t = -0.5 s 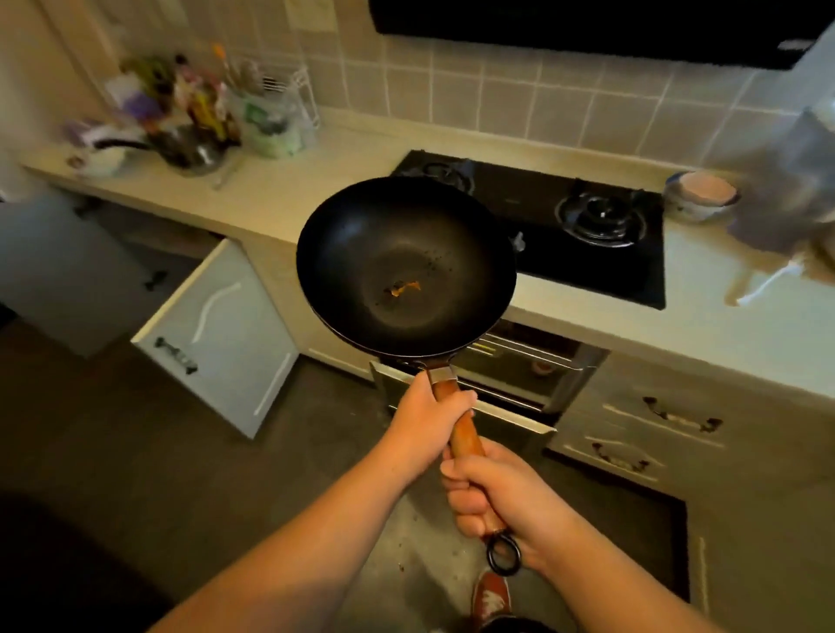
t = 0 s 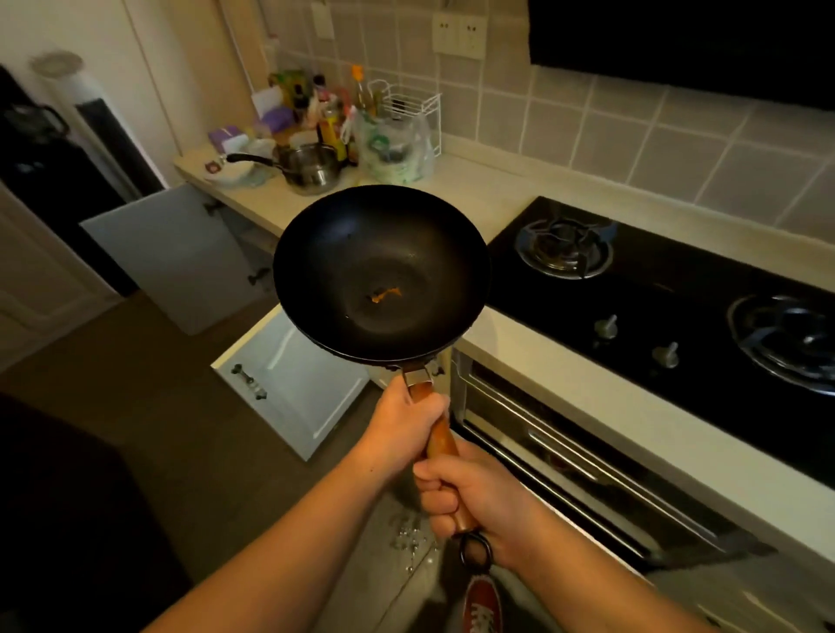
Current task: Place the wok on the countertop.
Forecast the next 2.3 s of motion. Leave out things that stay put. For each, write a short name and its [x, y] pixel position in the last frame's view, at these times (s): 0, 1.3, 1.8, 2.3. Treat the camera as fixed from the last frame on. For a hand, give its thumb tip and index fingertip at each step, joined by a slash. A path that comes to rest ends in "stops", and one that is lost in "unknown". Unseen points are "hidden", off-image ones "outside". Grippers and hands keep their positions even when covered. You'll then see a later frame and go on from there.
black wok with wooden handle: [382, 275] [378, 158] [407, 164] [420, 163]
left hand: [449, 401]/[444, 401] [369, 233]/[377, 230] [390, 224]/[399, 225] [400, 221]/[409, 223]
right hand: [413, 469]/[429, 465] [322, 239]/[322, 234] [347, 226]/[345, 223] [356, 216]/[355, 216]

